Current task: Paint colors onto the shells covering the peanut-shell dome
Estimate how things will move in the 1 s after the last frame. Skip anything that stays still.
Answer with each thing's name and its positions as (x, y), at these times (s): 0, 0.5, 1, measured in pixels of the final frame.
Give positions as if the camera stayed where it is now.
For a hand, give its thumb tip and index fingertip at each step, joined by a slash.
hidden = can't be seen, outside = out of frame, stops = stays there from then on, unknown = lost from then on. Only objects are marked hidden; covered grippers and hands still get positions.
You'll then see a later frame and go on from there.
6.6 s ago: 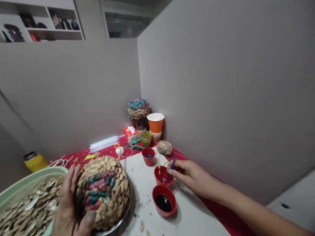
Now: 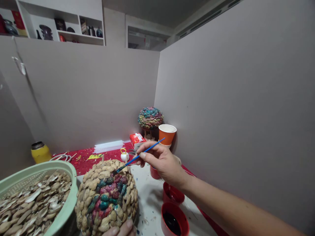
blue paintbrush: (140, 155) (173, 157) (201, 203)
right hand: (138, 153)/(140, 152) (175, 155)/(173, 154) (194, 204)/(194, 210)

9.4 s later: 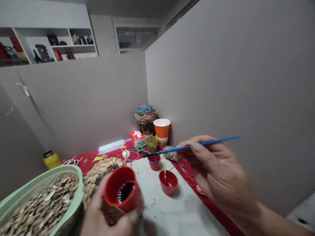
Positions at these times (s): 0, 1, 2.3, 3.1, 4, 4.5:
blue paintbrush: (191, 146) (181, 146) (144, 164) (165, 150) (129, 158) (124, 181)
partly painted peanut-shell dome: (102, 177) (102, 177) (110, 191) (113, 189) stops
red cup of dark paint: (123, 192) (75, 155) (74, 174) (71, 173) (87, 194) (84, 189)
left hand: (134, 204)/(122, 176) (84, 152)/(76, 150) (82, 173)/(72, 165) (85, 174)/(72, 165) (100, 197)/(91, 179) unknown
right hand: (192, 143)/(189, 146) (177, 141)/(168, 137) (140, 157)/(134, 157) (165, 145)/(150, 143) (114, 164)/(114, 171) (106, 197)/(112, 203)

